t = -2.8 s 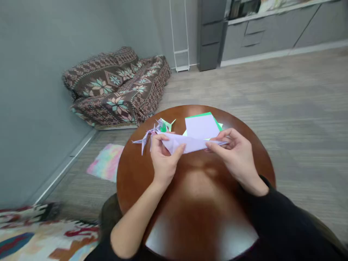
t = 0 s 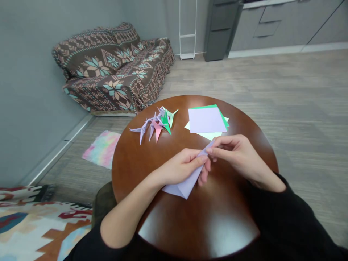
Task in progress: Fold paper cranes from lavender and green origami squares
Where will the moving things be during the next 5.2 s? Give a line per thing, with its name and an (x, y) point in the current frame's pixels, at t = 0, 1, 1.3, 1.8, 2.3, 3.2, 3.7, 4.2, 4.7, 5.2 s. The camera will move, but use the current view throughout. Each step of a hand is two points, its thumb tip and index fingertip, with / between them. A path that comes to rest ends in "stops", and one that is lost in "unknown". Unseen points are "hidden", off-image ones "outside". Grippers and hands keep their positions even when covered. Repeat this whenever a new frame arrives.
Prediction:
partly folded lavender origami paper: (191, 178) (192, 178) (192, 179) (191, 178) (193, 175) (192, 176) (193, 180) (197, 169) (211, 183) (215, 178)
left hand: (213, 157)/(208, 171) (215, 158)/(211, 171) (214, 158)/(212, 172) (214, 157)/(211, 170) (215, 159)/(211, 169) (215, 157)/(212, 172) (216, 160)/(212, 174) (213, 153)/(212, 168) (220, 167)/(208, 176) (202, 144)/(197, 147)
right hand: (206, 151)/(211, 157) (205, 149)/(209, 157) (204, 148)/(214, 159) (214, 135)/(214, 139) (206, 146)/(211, 151) (205, 144)/(211, 150) (221, 131)/(221, 135) (208, 142)/(212, 146) (205, 146)/(209, 152) (200, 151)/(202, 155)

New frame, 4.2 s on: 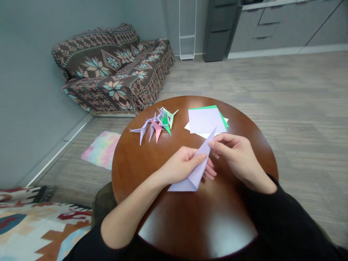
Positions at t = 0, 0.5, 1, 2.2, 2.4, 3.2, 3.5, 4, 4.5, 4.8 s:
partly folded lavender origami paper: (197, 170) (211, 183) (215, 179) (214, 182) (213, 179) (212, 175) (216, 176) (206, 167) stops
left hand: (213, 154)/(212, 168) (220, 167)/(208, 176) (202, 144)/(197, 148) (200, 143)/(194, 149) (205, 148)/(200, 151) (201, 146)/(199, 145) (205, 148)/(199, 151) (196, 141)/(190, 147) (205, 151)/(201, 154) (205, 152)/(200, 154)
right hand: (208, 142)/(211, 147) (205, 146)/(209, 152) (200, 151)/(202, 156) (201, 155)/(202, 158) (201, 151)/(202, 156) (201, 156)/(202, 159) (204, 154)/(204, 156) stops

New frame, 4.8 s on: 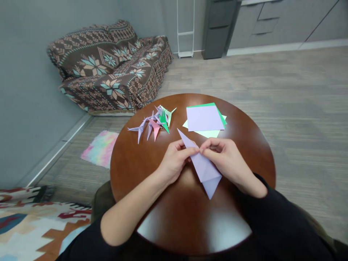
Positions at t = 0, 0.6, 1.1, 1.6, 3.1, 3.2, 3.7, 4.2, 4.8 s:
partly folded lavender origami paper: (203, 165) (200, 163) (202, 165) (206, 167) (207, 170) (208, 171) (196, 156) (204, 145) (198, 135)
left hand: (202, 150)/(197, 151) (200, 150)/(198, 151) (196, 141)/(192, 144) (199, 144)/(194, 147) (193, 137)/(191, 138) (199, 143)/(193, 147) (182, 131)/(174, 138) (200, 145)/(195, 136) (192, 135)/(190, 130)
right hand: (201, 153)/(201, 155) (200, 154)/(199, 155) (201, 154)/(200, 154) (202, 153)/(203, 156) (201, 152)/(200, 154) (201, 152)/(202, 155) (196, 165)/(188, 143) (214, 134)/(212, 136) (208, 137)/(206, 139)

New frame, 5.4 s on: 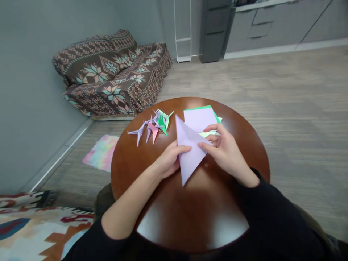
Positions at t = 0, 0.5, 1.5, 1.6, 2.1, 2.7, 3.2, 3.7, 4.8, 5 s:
partly folded lavender origami paper: (190, 148) (196, 140) (188, 137) (186, 139) (191, 145) (191, 145) (190, 147) (193, 147) (196, 152) (196, 152)
left hand: (194, 148)/(196, 137) (191, 141)/(195, 138) (181, 135)/(182, 130) (182, 135)/(184, 130) (175, 128)/(189, 130) (184, 135)/(184, 134) (178, 131)/(181, 133) (186, 137)/(185, 138) (181, 134)/(181, 138) (182, 134)/(181, 139)
right hand: (199, 144)/(206, 134) (203, 152)/(195, 138) (201, 145)/(195, 147) (200, 146)/(193, 148) (201, 141)/(203, 148) (203, 143)/(205, 140) (202, 144)/(202, 152) (205, 146)/(208, 154) (203, 149)/(205, 158) (204, 149)/(205, 158)

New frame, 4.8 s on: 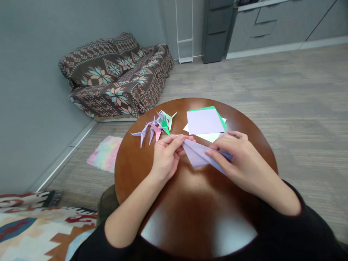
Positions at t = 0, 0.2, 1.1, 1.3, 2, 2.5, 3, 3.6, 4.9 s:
left hand: (186, 136)/(186, 140) (187, 136)/(186, 140) (196, 144)/(194, 148) (198, 147)/(195, 150) (192, 141)/(191, 143) (179, 133)/(182, 139) (198, 147)/(196, 147) (201, 152)/(200, 152) (202, 156)/(202, 153)

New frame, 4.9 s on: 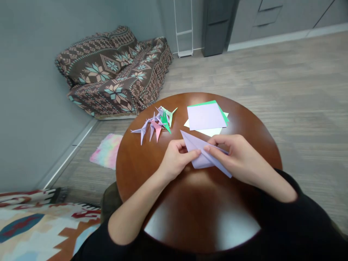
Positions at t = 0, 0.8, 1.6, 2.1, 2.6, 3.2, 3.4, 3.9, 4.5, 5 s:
partly folded lavender origami paper: (202, 153) (203, 156) (212, 165) (214, 165) (212, 161) (207, 161) (207, 161) (211, 164) (200, 136) (191, 139)
left hand: (203, 151)/(203, 148) (205, 155)/(203, 153) (197, 152)/(193, 153) (190, 147)/(188, 148) (206, 156)/(200, 156) (208, 161)/(204, 156) (209, 163)/(205, 157) (193, 147)/(190, 149) (194, 137)/(195, 145) (203, 147)/(203, 131)
right hand: (207, 148)/(209, 159) (206, 149)/(209, 160) (211, 156)/(217, 166) (216, 158)/(224, 167) (215, 157)/(220, 165) (208, 154)/(212, 163) (208, 154)/(212, 163) (211, 156)/(217, 165) (208, 142)/(211, 135) (211, 148)/(200, 152)

